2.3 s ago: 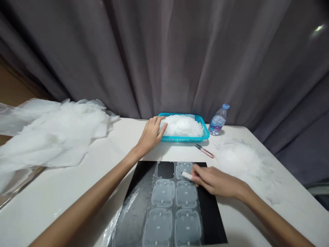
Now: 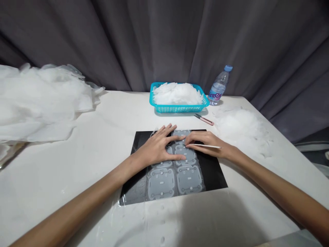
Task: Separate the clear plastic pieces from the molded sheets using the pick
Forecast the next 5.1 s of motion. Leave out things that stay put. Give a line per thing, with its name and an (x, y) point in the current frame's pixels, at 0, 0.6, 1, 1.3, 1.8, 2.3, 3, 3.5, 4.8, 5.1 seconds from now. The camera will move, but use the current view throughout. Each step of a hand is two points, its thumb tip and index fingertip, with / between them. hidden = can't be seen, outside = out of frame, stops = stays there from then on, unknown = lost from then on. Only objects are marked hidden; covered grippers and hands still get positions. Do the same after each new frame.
white flat pick tool: (205, 145) (216, 137) (207, 143) (205, 148) (212, 120) (210, 145) (180, 135) (184, 128) (199, 123) (197, 143)
clear square plastic piece: (179, 137) (179, 137) (179, 137) (179, 137) (190, 120) (176, 142) (177, 153) (173, 151) (176, 149) (178, 143)
left hand: (185, 160)/(184, 137) (185, 157)/(183, 137) (185, 151)/(183, 137) (186, 151)/(182, 136) (187, 150)/(178, 124) (180, 132)/(177, 143) (179, 143)/(169, 144) (178, 143)/(173, 142) (177, 141)/(173, 143) (176, 139)/(175, 140)
right hand: (190, 146)/(187, 148) (196, 143)/(194, 144) (193, 145)/(190, 146) (191, 147)/(185, 145) (196, 115)/(193, 121) (188, 148)/(178, 148) (174, 139)/(178, 141) (179, 128)/(181, 132) (186, 125)/(185, 125) (184, 142)/(187, 141)

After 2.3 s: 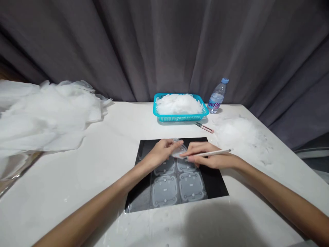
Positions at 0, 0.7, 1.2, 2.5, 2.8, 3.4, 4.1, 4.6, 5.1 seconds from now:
white flat pick tool: (211, 153) (183, 143) (186, 136) (200, 132) (199, 151) (209, 154) (205, 121) (199, 98) (221, 133)
clear square plastic piece: (179, 150) (180, 161) (177, 159) (180, 157) (181, 151) (183, 147) (189, 122) hidden hidden
clear square plastic piece: (187, 165) (187, 165) (187, 165) (187, 165) (187, 165) (187, 165) (187, 165) (187, 165) (184, 148)
clear square plastic piece: (164, 167) (164, 167) (164, 167) (164, 167) (164, 167) (164, 167) hidden hidden (166, 149)
left hand: (183, 140)/(180, 151) (182, 151)/(172, 152) (181, 152)/(176, 150) (181, 150)/(177, 151) (179, 148)/(178, 149) (174, 148)/(174, 146) (183, 175)/(185, 148) (179, 169)/(182, 147) (174, 153)/(179, 137)
right hand: (191, 156)/(181, 156) (177, 147)/(181, 149) (181, 136)/(184, 140) (188, 134)/(188, 133) (187, 150)/(189, 149) (191, 149)/(190, 148) (194, 114)/(194, 114) (195, 96)/(198, 97) (213, 120)/(197, 129)

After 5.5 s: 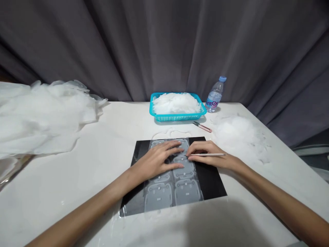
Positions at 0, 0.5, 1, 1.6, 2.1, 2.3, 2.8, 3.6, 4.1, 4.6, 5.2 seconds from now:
white flat pick tool: (207, 155) (205, 151) (204, 154) (207, 156) (208, 152) (206, 154) (208, 165) (212, 148) (185, 141) (179, 145) (192, 138)
clear square plastic piece: (182, 145) (181, 146) (181, 146) (181, 146) (181, 146) (181, 146) (181, 146) (179, 145) (175, 155) (175, 157) (171, 148)
left hand: (184, 168)/(185, 150) (185, 169)/(184, 148) (185, 169)/(185, 148) (186, 168)/(186, 147) (185, 166)/(186, 147) (186, 167)/(186, 147) (185, 161)/(181, 138) (174, 136)/(172, 146) (177, 152)/(176, 148) (175, 153)/(172, 157) (167, 140)/(166, 144)
right hand: (190, 157)/(188, 157) (188, 157)/(187, 157) (189, 157)/(187, 158) (193, 156)/(190, 159) (192, 156)/(190, 157) (192, 157)/(190, 158) (187, 157)/(181, 156) (187, 146)/(182, 146) (180, 140)/(177, 145) (180, 143)/(177, 144) (180, 139)/(178, 138)

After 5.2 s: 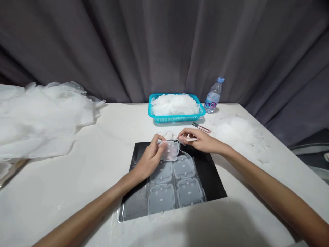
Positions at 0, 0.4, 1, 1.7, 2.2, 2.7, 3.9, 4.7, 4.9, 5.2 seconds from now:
white flat pick tool: (191, 139) (188, 150) (190, 155) (194, 143) (184, 153) (191, 147) hidden (184, 156) (184, 157) (184, 159)
clear square plastic piece: (170, 150) (168, 154) (168, 157) (170, 154) (168, 153) (172, 145) hidden hidden hidden hidden
left hand: (166, 142)/(165, 145) (175, 153)/(172, 151) (176, 154)/(174, 155) (175, 147)/(173, 150) (167, 140)/(169, 148) (171, 153)/(167, 142) (160, 170)/(162, 159) (165, 171)/(163, 153) stops
right hand: (179, 140)/(177, 140) (180, 151)/(176, 153) (180, 154)/(176, 155) (191, 139)/(185, 142) (176, 148)/(178, 151) (180, 141)/(175, 137) (169, 108)/(166, 112) (165, 161)/(164, 162) (165, 162)/(165, 163) (165, 164)/(164, 165)

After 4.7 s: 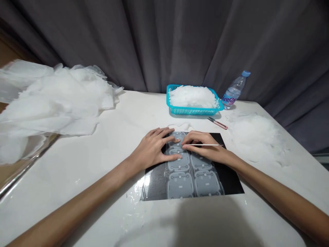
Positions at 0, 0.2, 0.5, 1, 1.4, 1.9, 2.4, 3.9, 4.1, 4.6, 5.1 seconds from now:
white flat pick tool: (204, 145) (202, 146) (203, 148) (198, 153) (205, 148) (203, 150) (199, 152) (176, 135) (174, 133) (175, 129) (183, 137)
clear square plastic piece: (176, 140) (176, 140) (176, 140) (176, 140) (176, 140) (176, 140) (176, 140) (177, 152) (176, 152) (179, 153) (176, 157)
left hand: (181, 158)/(178, 141) (182, 158)/(178, 141) (182, 159)/(178, 141) (181, 159)/(177, 142) (181, 159)/(178, 141) (181, 158)/(178, 141) (181, 157)/(175, 127) (175, 144)/(170, 154) (175, 142)/(168, 153) (174, 149)/(168, 156) (171, 151)/(171, 146)
right hand: (184, 148)/(183, 149) (184, 149)/(183, 150) (183, 150)/(182, 152) (183, 153)/(178, 154) (189, 150)/(186, 152) (187, 152)/(184, 152) (181, 146)/(177, 145) (170, 139)/(175, 142) (172, 139)/(175, 141) (175, 130)/(175, 132) (175, 149)/(177, 148)

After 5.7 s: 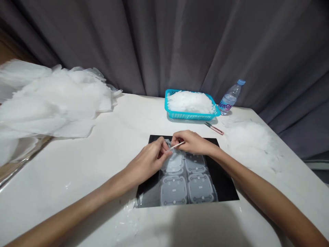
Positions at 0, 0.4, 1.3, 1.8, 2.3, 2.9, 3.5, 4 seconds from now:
white flat pick tool: (177, 145) (179, 140) (181, 141) (184, 147) (180, 148) (182, 142) (179, 145) (184, 138)
clear square plastic piece: (173, 161) (173, 160) (171, 156) (169, 155) (167, 156) (166, 156) (165, 156) (170, 161)
left hand: (173, 152)/(167, 155) (169, 154)/(166, 151) (178, 154)/(172, 156) (178, 156)/(173, 158) (177, 154)/(173, 157) (176, 156)/(170, 154) (174, 159)/(170, 158) (177, 164)/(173, 166)
right hand: (175, 145)/(176, 147) (174, 140)/(177, 143) (175, 147)/(177, 149) (184, 152)/(180, 151) (180, 154)/(179, 153) (180, 149)/(180, 147) (180, 150)/(177, 150) (184, 138)/(181, 134)

